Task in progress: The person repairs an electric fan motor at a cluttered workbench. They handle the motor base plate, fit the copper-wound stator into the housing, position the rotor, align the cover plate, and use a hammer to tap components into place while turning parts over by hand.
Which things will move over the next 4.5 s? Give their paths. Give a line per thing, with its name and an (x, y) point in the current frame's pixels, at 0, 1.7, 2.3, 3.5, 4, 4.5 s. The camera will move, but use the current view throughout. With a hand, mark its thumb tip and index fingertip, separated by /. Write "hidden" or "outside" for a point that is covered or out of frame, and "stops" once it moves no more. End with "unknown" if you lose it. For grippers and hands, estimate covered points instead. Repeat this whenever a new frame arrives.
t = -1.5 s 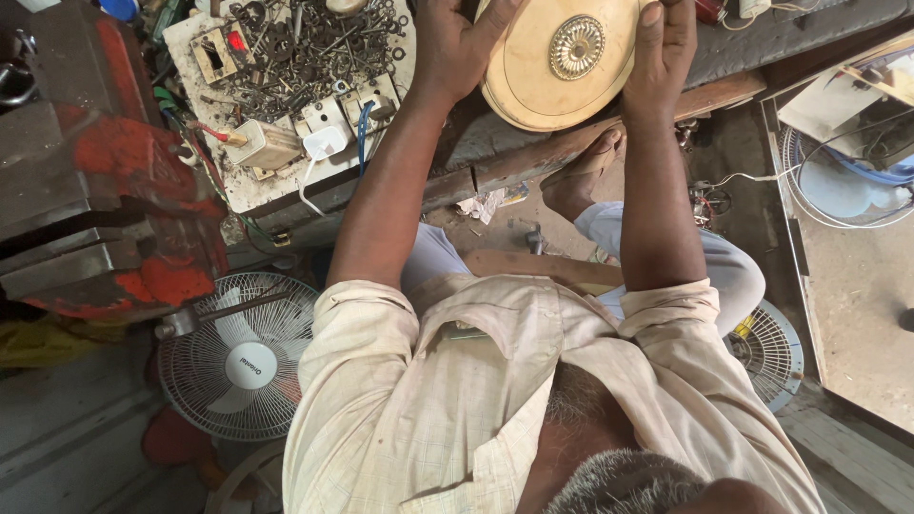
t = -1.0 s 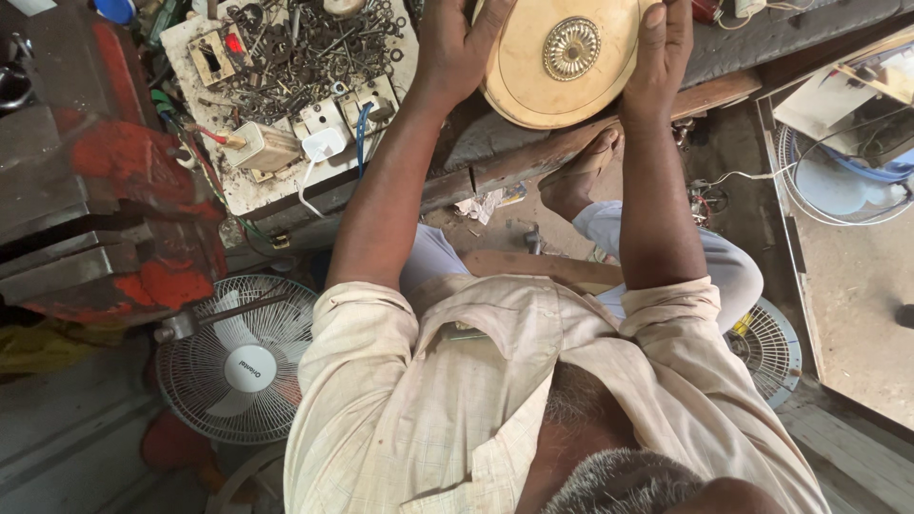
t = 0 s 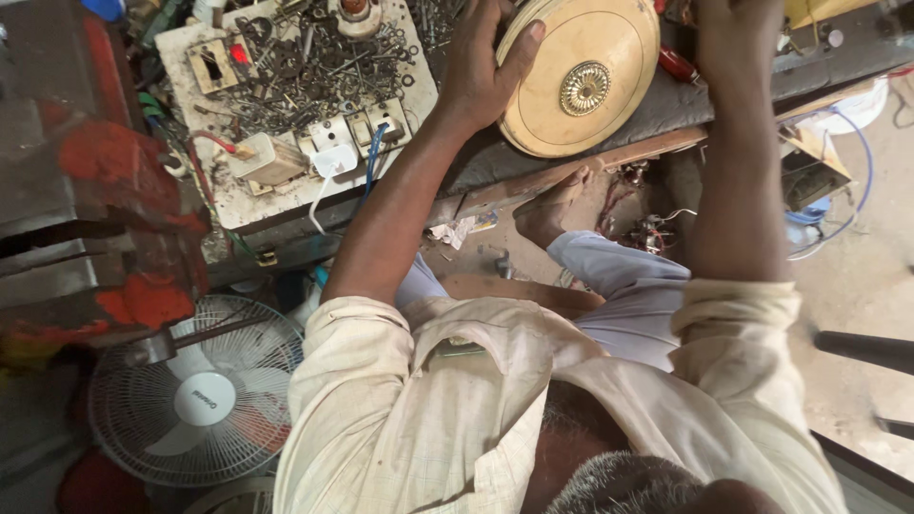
small dark-handled hammer: hidden (633, 182) (632, 182) (558, 193) (626, 157) (697, 24)
right hand: outside (592, 207)/(622, 186) (593, 196)/(631, 170) (562, 214)/(583, 185) (605, 191)/(641, 168) (688, 50)/(722, 13)

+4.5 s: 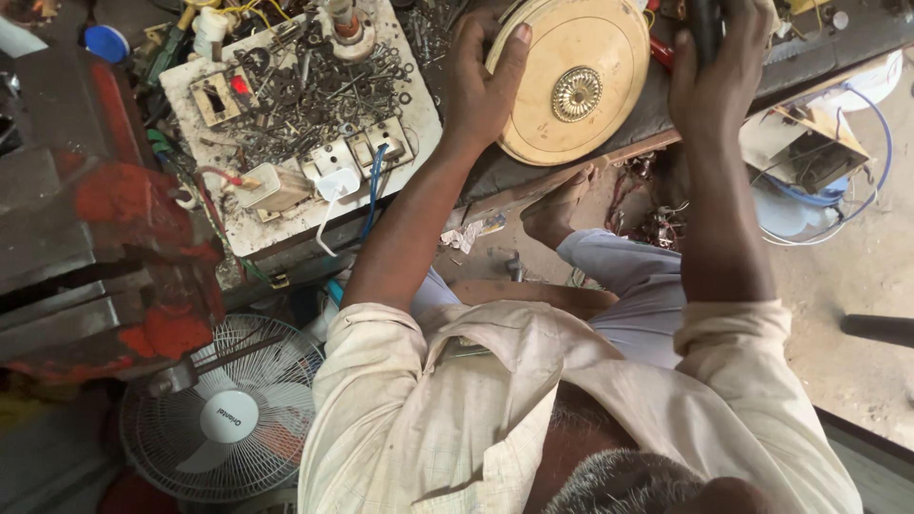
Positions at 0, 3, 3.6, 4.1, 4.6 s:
cream motor housing with gold ornament: (568, 81) (249, 54) (239, 81) stops
left hand: (524, 34)/(509, 32) (270, 68)/(271, 50) (543, 129)/(543, 74) (554, 53)/(527, 46) (536, 30)/(541, 13)
right hand: (696, 48)/(729, 8) (637, 74)/(658, 62) (631, 78)/(653, 72) (638, 72)/(655, 60) (536, 137)/(615, 24)

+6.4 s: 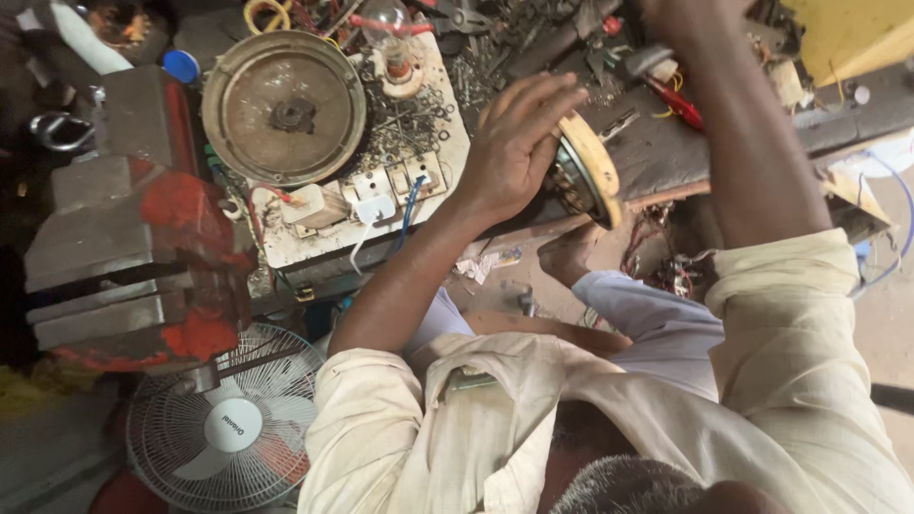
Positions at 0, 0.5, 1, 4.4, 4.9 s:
flat cream motor cover plate: (588, 168) (558, 159) (543, 154) hidden hidden
copper-wound stator: (567, 178) (541, 173) hidden (524, 95) (524, 95)
heavy square-headed hammer: hidden hidden (678, 67) (687, 150) (694, 161)
left hand: (549, 136)/(578, 90) (525, 125)/(532, 64) (548, 131)/(518, 55) unknown

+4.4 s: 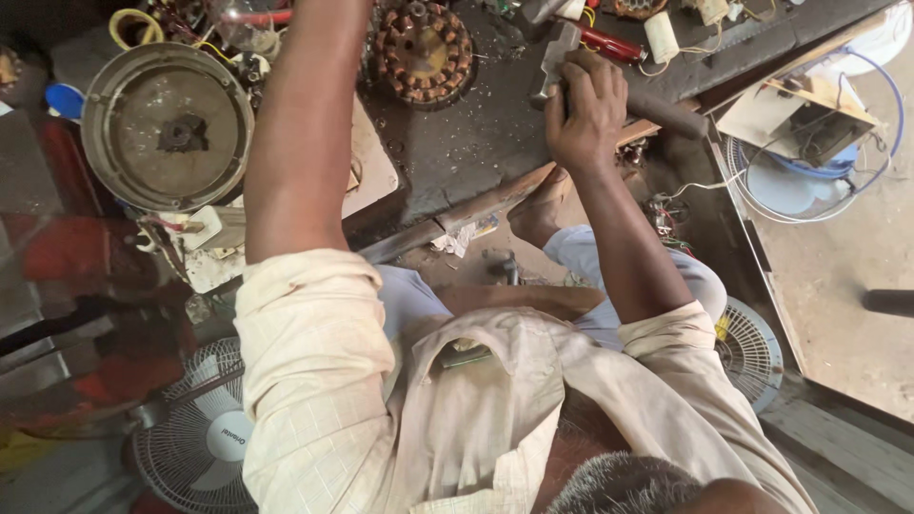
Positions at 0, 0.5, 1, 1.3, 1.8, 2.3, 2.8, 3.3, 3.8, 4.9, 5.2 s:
copper-wound stator: (424, 53) (424, 53) (448, 50) (439, 57) (480, 95) (477, 131) (474, 135) (478, 137) (497, 118) (464, 147) (477, 140)
right hand: (556, 88)/(564, 65) (561, 88)/(567, 68) (558, 88)/(567, 67) (556, 88)/(564, 66) (555, 87)/(567, 65) (554, 89)/(562, 70) (553, 92)/(560, 73) (554, 89)/(562, 70) (567, 75)/(571, 51) (544, 102)/(559, 80) (558, 100)/(566, 82)

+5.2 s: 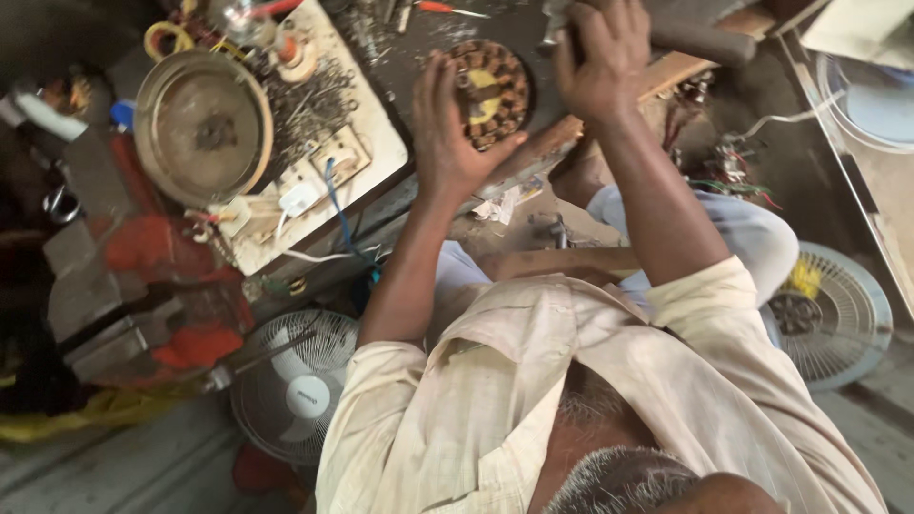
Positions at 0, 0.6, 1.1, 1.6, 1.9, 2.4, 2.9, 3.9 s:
copper-wound stator: (483, 94) (489, 82) (485, 83) (485, 83) (480, 90) (470, 86) (458, 68) (456, 69)
left hand: (522, 136)/(445, 59) (528, 125)/(452, 48) (527, 126)/(450, 48) (526, 127)/(449, 53) (521, 135)/(444, 60) (516, 133)/(437, 55) (502, 117)/(429, 39) (499, 114)/(429, 37)
right hand: (567, 36)/(571, 13) (569, 20)/outside (569, 22)/outside (566, 24)/(571, 2) (566, 32)/(569, 12) (563, 30)/(565, 7) (545, 15)/outside (542, 14)/outside

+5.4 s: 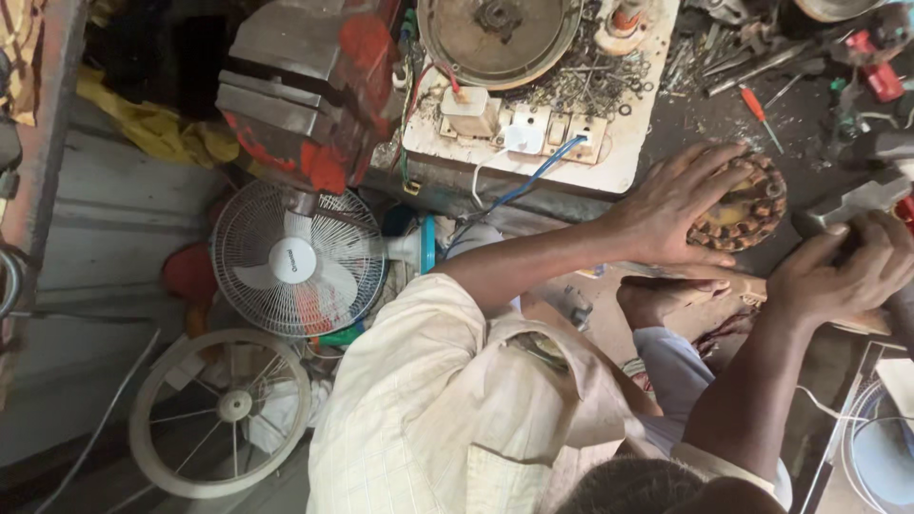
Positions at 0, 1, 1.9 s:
copper-wound stator: (737, 201) (737, 205) (719, 215)
left hand: (730, 267)/(751, 161) (727, 271)/(745, 168) (709, 274)/(728, 176)
right hand: (843, 233)/(857, 223) (844, 239)/(856, 230) (818, 240)/(843, 233)

